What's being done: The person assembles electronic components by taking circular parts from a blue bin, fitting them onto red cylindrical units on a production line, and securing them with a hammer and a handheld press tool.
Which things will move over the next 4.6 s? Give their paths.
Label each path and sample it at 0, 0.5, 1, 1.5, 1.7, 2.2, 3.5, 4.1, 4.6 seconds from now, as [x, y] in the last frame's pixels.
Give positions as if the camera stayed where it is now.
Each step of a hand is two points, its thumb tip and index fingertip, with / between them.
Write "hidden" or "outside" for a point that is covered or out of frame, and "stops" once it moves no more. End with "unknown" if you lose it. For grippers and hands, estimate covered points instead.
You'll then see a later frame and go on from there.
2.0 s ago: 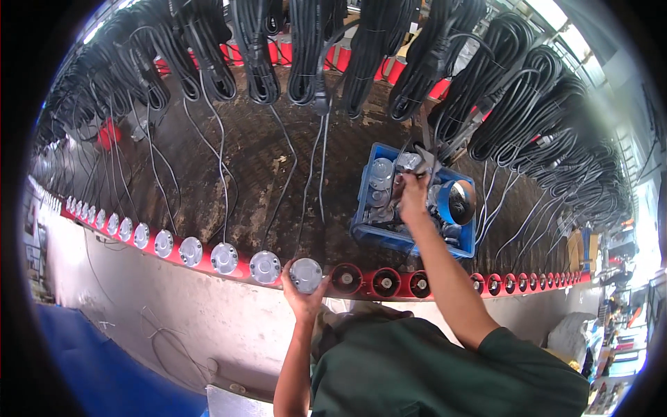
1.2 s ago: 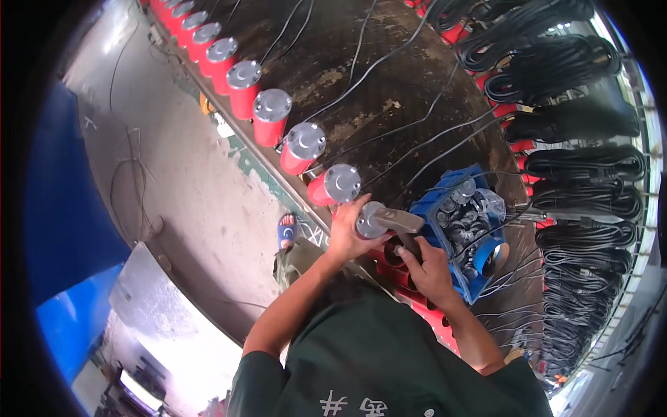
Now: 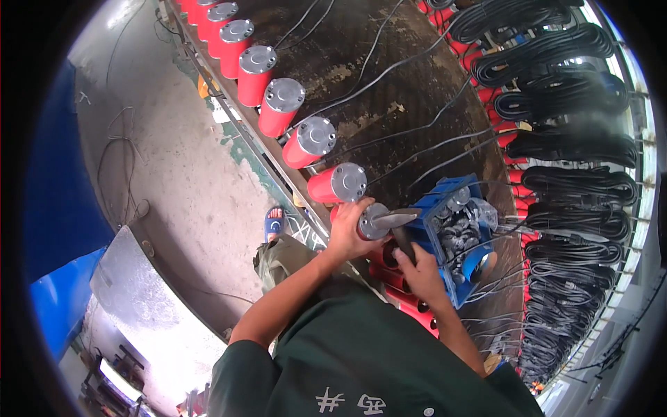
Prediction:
hammer with wooden handle: [400, 232] [425, 237] [398, 240] [391, 247] [409, 238] [449, 295] [466, 246] stops
round silver end cap: hidden hidden hidden hidden hidden hidden [439, 202] [434, 231] [458, 237]
left hand: [385, 240]/[373, 201] [387, 238]/[372, 200] [387, 239]/[374, 198] [378, 247]/[376, 203] [376, 241]/[371, 200] [352, 222]/[356, 185] [439, 211]/[438, 204] [421, 242]/[451, 223] [455, 254]/[461, 221]
right hand: [398, 252]/[399, 252] [412, 255]/[412, 253] [396, 257]/[400, 248] [387, 262]/[392, 259] [407, 258]/[406, 257] [448, 311]/[442, 310] [470, 273]/[475, 269] [475, 263]/[478, 261] [489, 275]/[486, 273]

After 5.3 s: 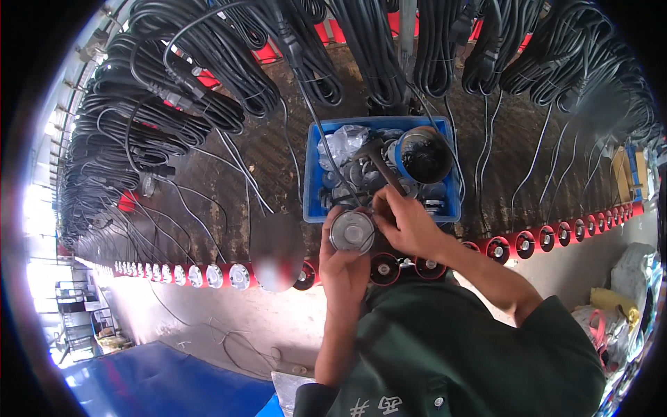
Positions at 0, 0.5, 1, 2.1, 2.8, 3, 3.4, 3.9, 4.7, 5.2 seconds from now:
round silver end cap: [352, 231] [348, 242] [302, 292] [278, 315] [283, 303] [299, 303] [308, 274] [307, 275] [311, 274] [313, 273]
left hand: [357, 255]/[345, 207] [356, 262]/[327, 223] [297, 305]/[285, 276] [272, 324]/[267, 304] [271, 310]/[275, 291] [302, 307]/[300, 293] [323, 294]/[282, 275] [324, 286]/[285, 268] [324, 286]/[291, 269] [328, 286]/[299, 272]
right hand: [376, 220]/[379, 205] [415, 161]/[415, 149] [416, 152]/[419, 154] [317, 278]/[303, 266] [303, 310]/[291, 291] [312, 317]/[305, 304] [320, 270]/[324, 263] [327, 263]/[324, 250] [328, 266]/[327, 259] [294, 252]/[298, 246]

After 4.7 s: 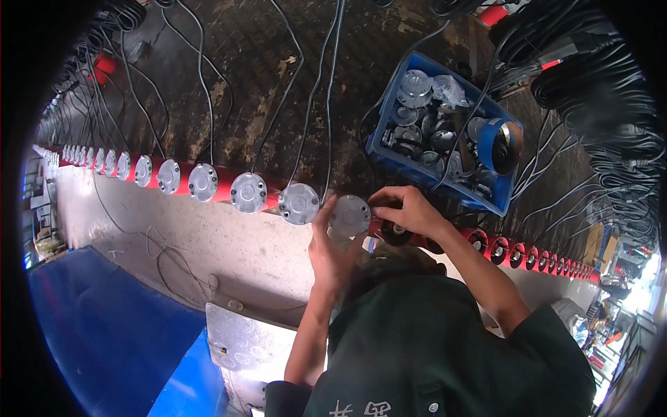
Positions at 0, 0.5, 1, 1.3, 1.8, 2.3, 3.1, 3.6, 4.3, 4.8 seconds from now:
hammer with wooden handle: [463, 143] [463, 143] [465, 129] [471, 128] [386, 217] [379, 216] [376, 216] [395, 207] [387, 205] [409, 232]
left hand: [362, 235]/[331, 202] [370, 237]/[329, 208] [384, 232]/[339, 194] [385, 225]/[341, 191] [378, 220]/[335, 192] [374, 216]/[335, 191] [376, 214]/[336, 186] [379, 214]/[341, 188] [386, 215]/[341, 187] [384, 226]/[345, 195]
right hand: [375, 213]/[370, 203] [336, 181]/[339, 175] [462, 130]/[473, 118] [463, 137]/[476, 138] [394, 237]/[401, 226] [391, 233]/[397, 221] [391, 237]/[398, 224] [398, 231]/[401, 215] [401, 231]/[405, 224] [398, 248]/[399, 232]

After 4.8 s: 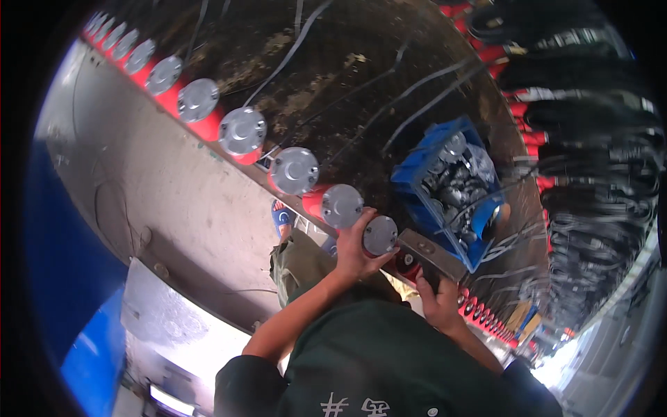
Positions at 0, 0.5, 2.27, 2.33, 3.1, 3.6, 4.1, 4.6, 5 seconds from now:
hammer with wooden handle: [429, 265] [458, 212] [461, 192] stops
round silver end cap: hidden hidden hidden hidden [370, 135] [373, 140] [377, 134] [364, 139] [351, 143]
left hand: [389, 251]/[372, 210] [371, 242]/[374, 219] [412, 154]/[415, 144] [412, 152]/[415, 142] [362, 127]/[355, 129] [386, 131]/[379, 127] [359, 147]/[373, 123] [370, 155]/[391, 135] [343, 164]/[354, 130]
right hand: [411, 276]/[413, 261] [452, 238]/[442, 244] [496, 264]/[498, 261] [497, 269]/[499, 266] [496, 274]/[497, 272] [488, 276]/[490, 273] [484, 280]/[484, 277] [477, 273]/[479, 270] [479, 268]/[482, 261]

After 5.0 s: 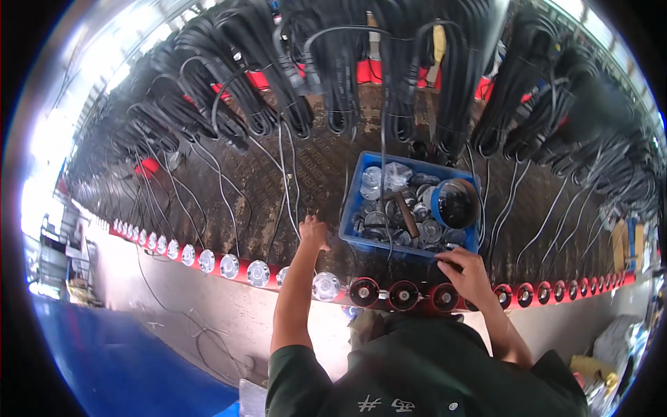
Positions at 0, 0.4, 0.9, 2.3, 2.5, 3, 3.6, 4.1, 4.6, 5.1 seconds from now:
round silver end cap: [324, 235] [336, 236] [405, 278] [338, 328] [337, 331] [335, 333] [342, 324] [346, 320] [369, 292] [365, 294]
left hand: [327, 252]/[321, 224] [338, 248]/[326, 219] [404, 299]/[397, 255] [334, 334]/[326, 311] [334, 336]/[325, 317] [329, 335]/[323, 318] [336, 328]/[331, 309] [331, 321]/[337, 303] [377, 314]/[341, 291] [378, 309]/[346, 285]
right hand: [441, 264]/[441, 257] [445, 255]/[443, 253] [408, 260]/[408, 253] [447, 200]/[449, 203] [425, 234]/[429, 236] [370, 299]/[362, 287] [368, 300]/[362, 287] [371, 318]/[363, 302] [381, 291]/[381, 280] [385, 286]/[381, 273]

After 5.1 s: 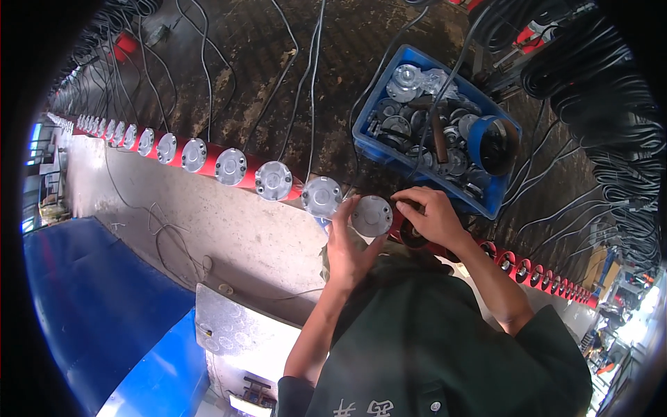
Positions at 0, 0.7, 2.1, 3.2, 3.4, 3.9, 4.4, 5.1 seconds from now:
hammer with wooden handle: [438, 129] [438, 129] [412, 223] [407, 208] [430, 198] [417, 210] [450, 170] [424, 125]
round silver end cap: [371, 216] [368, 215] [377, 210] [382, 206] [381, 205] [384, 205] [369, 209] hidden
left hand: [380, 238]/[349, 199] [378, 233]/[357, 198] [394, 223]/[366, 188] [400, 220]/[367, 181] [397, 219]/[364, 183] [399, 219]/[367, 184] [389, 215]/[363, 190] [412, 136]/[415, 122]
right hand: [397, 211]/[394, 193] [393, 222]/[389, 204] [412, 239]/[414, 224] [411, 229]/[416, 216] [420, 228]/[421, 207] [415, 228]/[419, 208] [448, 200]/[449, 192] [484, 160]/[488, 147]

